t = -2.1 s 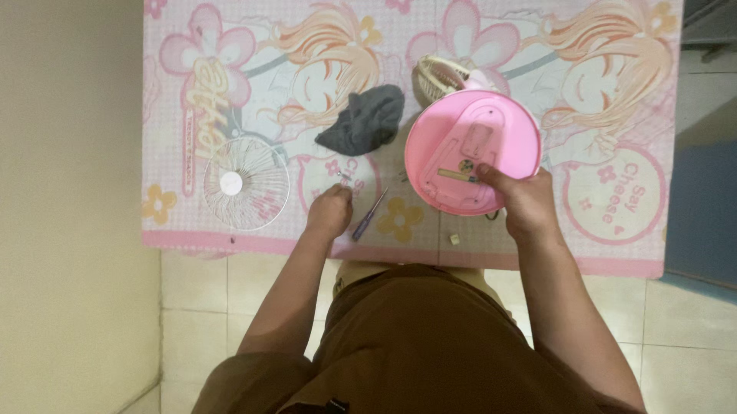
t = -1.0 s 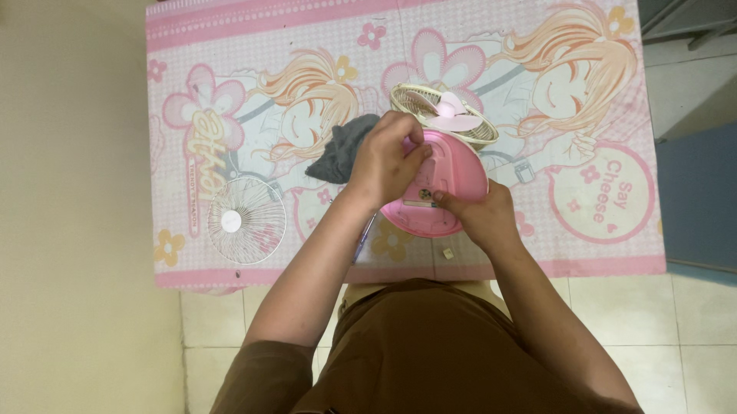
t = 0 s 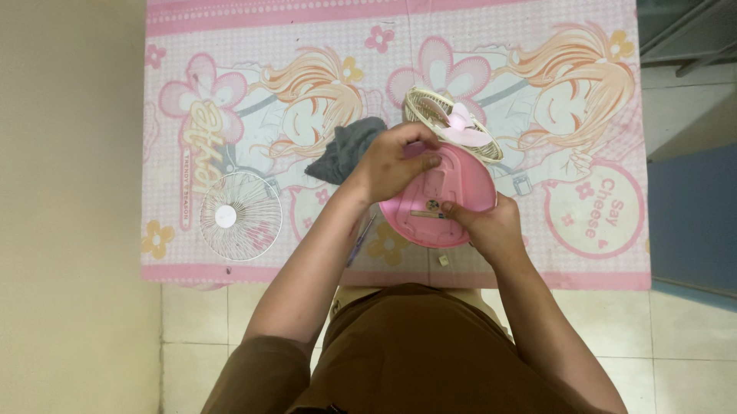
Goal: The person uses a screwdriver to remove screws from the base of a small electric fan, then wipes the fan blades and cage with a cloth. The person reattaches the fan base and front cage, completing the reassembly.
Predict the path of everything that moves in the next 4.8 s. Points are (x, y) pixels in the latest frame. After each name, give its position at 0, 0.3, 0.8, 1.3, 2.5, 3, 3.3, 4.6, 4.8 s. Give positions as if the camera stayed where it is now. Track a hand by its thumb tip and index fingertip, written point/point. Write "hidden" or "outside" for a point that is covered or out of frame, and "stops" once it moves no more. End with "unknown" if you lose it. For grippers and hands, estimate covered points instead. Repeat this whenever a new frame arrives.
purple-handled screwdriver: (360, 240) (360, 240) (335, 198) (399, 174) (406, 160) (425, 157) (434, 162) (415, 159) (423, 159)
left hand: (437, 158)/(432, 147) (367, 192)/(358, 188) (339, 220)/(335, 205) (386, 178)/(382, 169) (396, 163)/(392, 157) (409, 178)/(416, 167) (430, 196)/(443, 177) (423, 182)/(404, 143) (408, 178)/(404, 174)

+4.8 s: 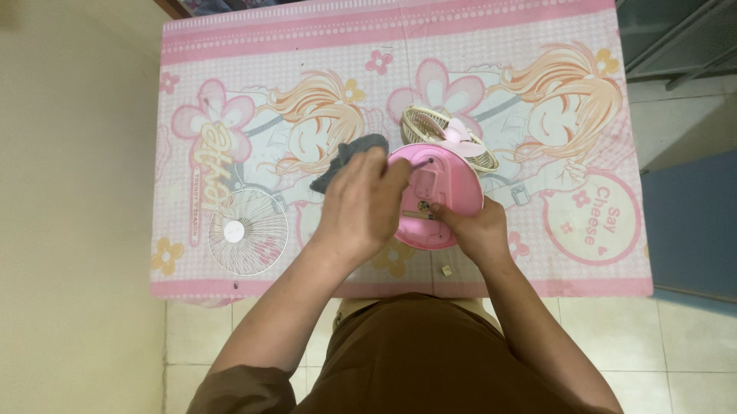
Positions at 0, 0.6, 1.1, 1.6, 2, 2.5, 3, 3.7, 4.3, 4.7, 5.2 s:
purple-handled screwdriver: (416, 167) (407, 173) (408, 174) (408, 171) (400, 173) (396, 175) (398, 179) (409, 166) (403, 175) (405, 175) (415, 170)
left hand: (402, 185)/(399, 181) (426, 184)/(402, 153) (415, 186)/(394, 181) (405, 180)/(390, 183) (399, 183)/(379, 188) (388, 178)/(367, 193) (391, 187)/(377, 199) (401, 177)/(385, 189) (400, 181)/(396, 171) (401, 181)/(401, 178) (399, 188)/(399, 182)

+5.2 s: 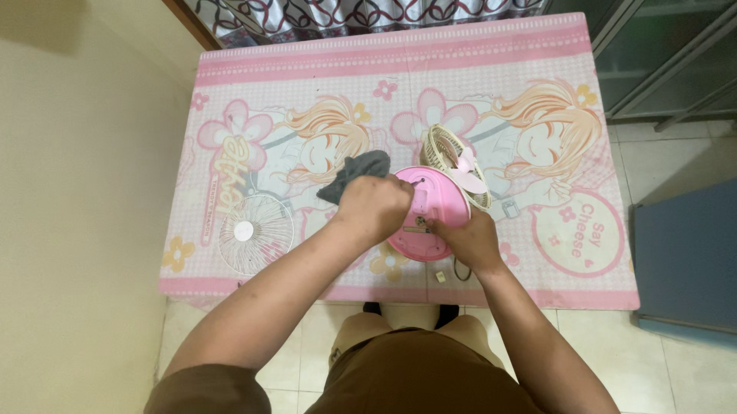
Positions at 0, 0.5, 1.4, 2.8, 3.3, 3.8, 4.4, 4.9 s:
purple-handled screwdriver: (413, 184) (411, 187) (403, 188) (340, 266) stops
small metal screw: (423, 179) (422, 183) (420, 180) (438, 172) (435, 172) (433, 172) (435, 174) (436, 177)
left hand: (398, 200)/(398, 196) (395, 201)/(392, 202) (399, 205)/(393, 211) (314, 264)/(313, 263) (331, 249)/(334, 245) (387, 236)/(390, 234) (317, 249)/(318, 251) (315, 265)/(318, 269)

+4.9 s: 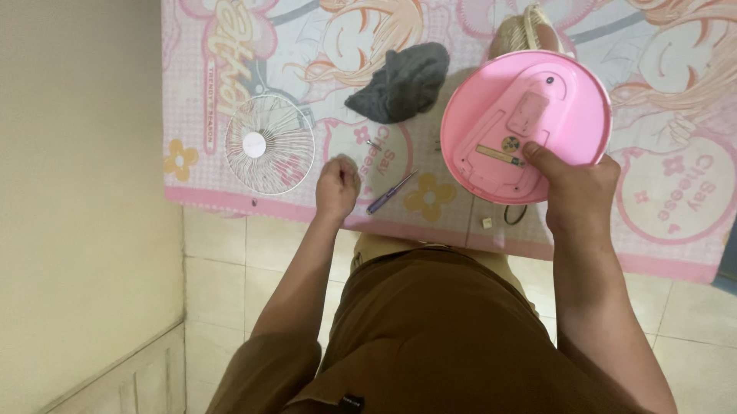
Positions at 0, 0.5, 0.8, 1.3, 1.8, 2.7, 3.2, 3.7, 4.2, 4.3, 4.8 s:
purple-handled screwdriver: (390, 193) hidden hidden hidden hidden (376, 152) (428, 172) (433, 169) (436, 167) (443, 168) (474, 167)
small metal screw: hidden (439, 142) (460, 158) stops
left hand: (349, 167)/(352, 171) (431, 145)/(437, 140) (455, 156)/(456, 153) (454, 159)/(455, 157) (458, 156)/(450, 151) (373, 164)/(372, 153) (400, 175)/(399, 167) (409, 172)/(408, 166) (416, 167)/(409, 164) (428, 169)/(418, 165) (447, 185)/(459, 165)

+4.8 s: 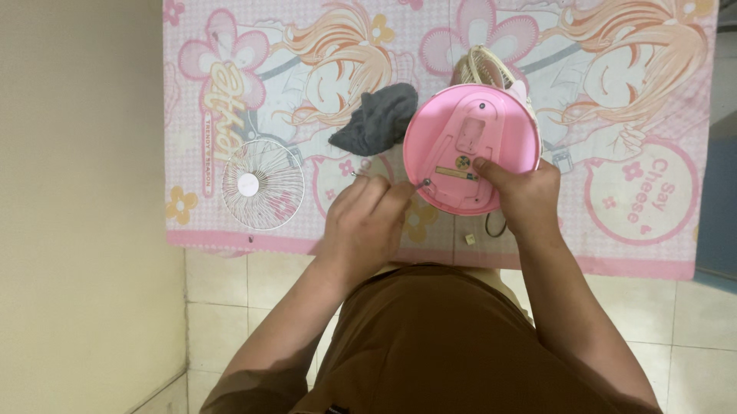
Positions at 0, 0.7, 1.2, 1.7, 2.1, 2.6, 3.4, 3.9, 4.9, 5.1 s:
left hand: (406, 206)/(412, 187) (400, 193)/(390, 174) (395, 199)/(395, 190) (398, 210)/(398, 201) (400, 213)/(400, 204) (405, 214)/(405, 195) (402, 198)/(386, 199) (400, 200)/(388, 207) (399, 197)/(393, 197) (399, 191)/(392, 195)

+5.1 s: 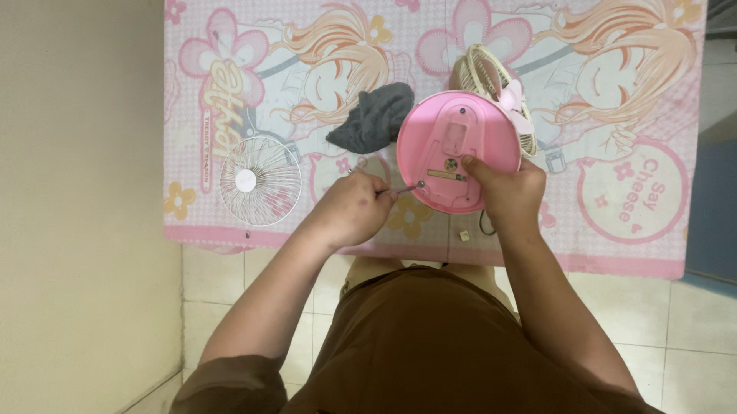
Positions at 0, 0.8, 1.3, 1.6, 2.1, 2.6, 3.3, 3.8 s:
small pink electric fan: (465, 138) (468, 137) (471, 136) (468, 138) (472, 137) (472, 136) (480, 134) (471, 140)
purple-handled screwdriver: (400, 191) (404, 189) (415, 186) (418, 185) (407, 189) (408, 187) (415, 178) (418, 188)
small metal screw: (463, 110) (477, 106) (475, 107) (472, 107) (483, 104) (481, 104) (496, 101) (484, 108)
small metal screw: (421, 184) (424, 178) (426, 178) (424, 179) (428, 178) (427, 178) (433, 171) (428, 180)
left hand: (394, 194)/(387, 198) (396, 195)/(386, 202) (401, 205)/(395, 203) (400, 207)/(399, 204) (397, 196)/(388, 206) (400, 196)/(389, 203) (412, 189)/(392, 198) (399, 208)/(395, 208)
right hand: (468, 158)/(477, 151) (476, 156)/(485, 148) (477, 158)/(484, 152) (474, 155)/(483, 150) (484, 153)/(490, 146) (480, 155)/(488, 148) (490, 153)/(499, 147) (480, 160)/(488, 153)

